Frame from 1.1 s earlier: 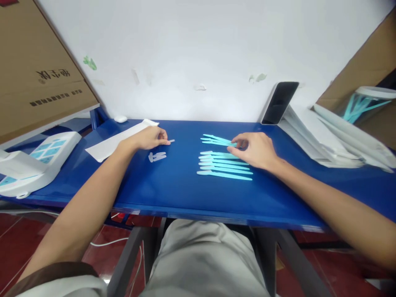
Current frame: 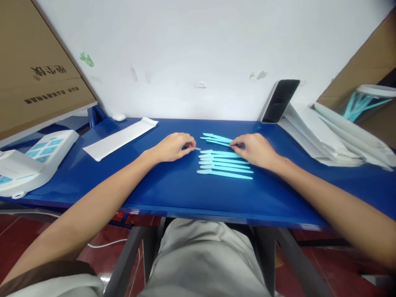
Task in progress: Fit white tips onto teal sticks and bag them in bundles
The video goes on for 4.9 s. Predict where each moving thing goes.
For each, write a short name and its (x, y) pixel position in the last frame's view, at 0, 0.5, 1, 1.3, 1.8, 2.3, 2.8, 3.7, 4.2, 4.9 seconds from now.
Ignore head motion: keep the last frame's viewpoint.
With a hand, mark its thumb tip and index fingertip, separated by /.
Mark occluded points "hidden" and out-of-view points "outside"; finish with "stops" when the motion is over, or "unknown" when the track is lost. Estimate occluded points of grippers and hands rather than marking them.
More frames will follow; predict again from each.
teal stick: (221, 140) (221, 140) (221, 140) (221, 140) (221, 140) (221, 140) (221, 140) (222, 139) (227, 130) (227, 133)
small translucent white tip: (197, 148) (196, 141) (203, 141) (203, 140) (208, 142) (212, 145) (208, 149) stops
small translucent white tip: (160, 152) (160, 152) (160, 152) (160, 152) (160, 152) (160, 152) (162, 151) (180, 136) (192, 127) (197, 136)
left hand: (194, 149)/(193, 149) (194, 142)/(193, 142) (198, 142)/(201, 141) (198, 141)/(201, 140) (204, 143)/(207, 144) (179, 132)/(174, 136) (168, 151)/(160, 150) (188, 140)/(191, 142) (192, 130)/(190, 132) (196, 137)/(195, 136)
right hand: (235, 147)/(229, 148) (234, 144)/(229, 145) (232, 142)/(228, 143) (234, 143)/(231, 144) (228, 145)/(224, 147) (229, 147)/(224, 146) (230, 141)/(227, 145) (234, 142)/(233, 143) (236, 135)/(239, 139) (240, 135)/(230, 135)

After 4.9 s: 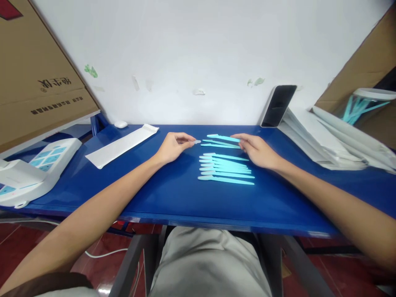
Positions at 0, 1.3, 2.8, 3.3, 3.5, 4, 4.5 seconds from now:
teal stick: (227, 139) (222, 145) (225, 154) stops
small translucent white tip: (197, 142) (205, 143) (211, 151) stops
small translucent white tip: hidden hidden (185, 159) (189, 151) (189, 144) (194, 140) (201, 143)
left hand: (196, 143)/(195, 142) (208, 144)/(208, 143) (185, 162)/(183, 161) (191, 153)/(186, 152) (190, 146)/(190, 141) (194, 138)/(192, 138) (199, 142)/(198, 141)
right hand: (240, 140)/(230, 140) (228, 146)/(226, 149) (233, 152)/(227, 154) (233, 150)/(226, 151) (232, 147)/(230, 149) (229, 149)/(227, 150) (231, 147)/(225, 146)

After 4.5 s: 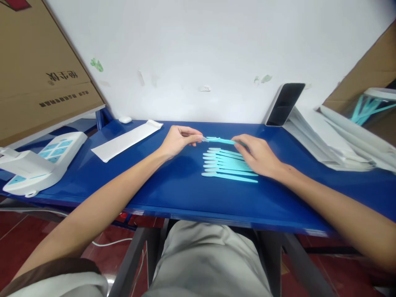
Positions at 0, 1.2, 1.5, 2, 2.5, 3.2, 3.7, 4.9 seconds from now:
teal stick: (224, 142) (226, 142) (225, 142) (226, 144) (224, 145) (229, 149) stops
teal stick: (223, 139) (223, 139) (223, 139) (223, 139) (223, 139) (223, 139) (229, 140) (234, 140)
small translucent white tip: (205, 139) (207, 140) (206, 140) (208, 143) (213, 144) (216, 147) stops
small translucent white tip: (156, 158) (156, 158) (156, 158) (156, 158) (156, 158) (156, 158) (177, 158) (197, 144)
left hand: (203, 138)/(202, 137) (206, 140)/(203, 141) (205, 140)/(204, 141) (206, 144)/(204, 146) (209, 143)/(212, 146) (161, 154)/(149, 152) (179, 159)/(173, 154) (196, 144)/(195, 144)
right hand: (235, 144)/(229, 143) (237, 143)/(231, 144) (236, 143)/(231, 144) (235, 144)/(230, 145) (233, 146)/(227, 149) (233, 147)/(227, 147) (242, 145)/(235, 146) (241, 143)/(239, 141)

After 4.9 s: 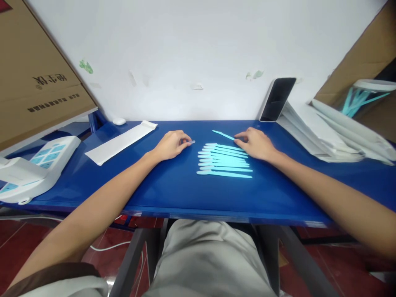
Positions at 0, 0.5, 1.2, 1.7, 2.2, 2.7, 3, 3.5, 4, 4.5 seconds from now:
teal stick: (230, 137) (232, 133) (222, 137) (221, 139) (222, 140) (231, 142) (226, 143) stops
small translucent white tip: (192, 143) (196, 139) (198, 135) (200, 139) (208, 141) (218, 139) (211, 141) stops
left hand: (191, 143)/(191, 143) (196, 141)/(193, 141) (198, 140)/(198, 138) (198, 141)/(199, 140) (209, 144)/(209, 143) (195, 140)/(195, 139) (199, 143)/(197, 146) (200, 147)/(185, 157) (200, 147)/(194, 154) (196, 146)/(183, 151)
right hand: (236, 140)/(235, 138) (242, 135)/(242, 137) (232, 140)/(228, 141) (231, 140)/(229, 145) (231, 142)/(225, 144) (238, 141)/(236, 146) (239, 138)/(235, 139) (236, 143)/(233, 144) (239, 146)/(238, 149) (233, 145)/(233, 146)

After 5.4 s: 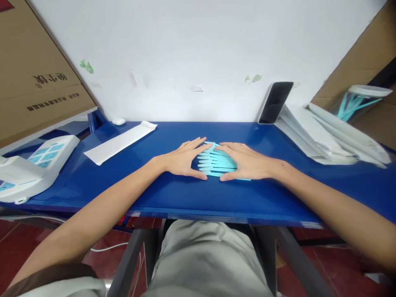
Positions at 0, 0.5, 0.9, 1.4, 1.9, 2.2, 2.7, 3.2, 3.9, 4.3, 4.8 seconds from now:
right hand: (220, 180)/(214, 146) (221, 179)/(212, 149) (220, 178)/(212, 150) (219, 175)/(211, 151) (219, 175)/(212, 151) (219, 175)/(212, 151) (219, 174)/(213, 151) stops

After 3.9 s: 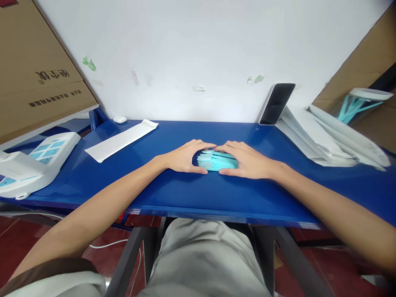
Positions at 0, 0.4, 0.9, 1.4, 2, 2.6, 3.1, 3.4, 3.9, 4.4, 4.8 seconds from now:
bundle of teal sticks: (221, 161) (222, 162) (222, 162) (221, 162) (220, 162) (219, 158) (215, 157) (214, 159) (208, 155) (211, 154) (242, 124)
left hand: (210, 175)/(218, 146) (210, 174)/(217, 148) (210, 173)/(217, 149) (209, 173)/(213, 153) (210, 170)/(209, 159) (210, 164)/(208, 157) (208, 164)/(204, 157) (208, 165)/(204, 158) (205, 162)/(201, 159) (208, 160)/(208, 153) (200, 133)/(200, 117)
right hand: (218, 173)/(213, 152) (219, 172)/(213, 152) (218, 171)/(214, 153) (219, 172)/(215, 158) (220, 170)/(218, 161) (221, 163)/(216, 159) (221, 161)/(220, 161) (221, 163)/(219, 161) (216, 161)/(216, 159) (219, 160)/(216, 156) (221, 126)/(232, 135)

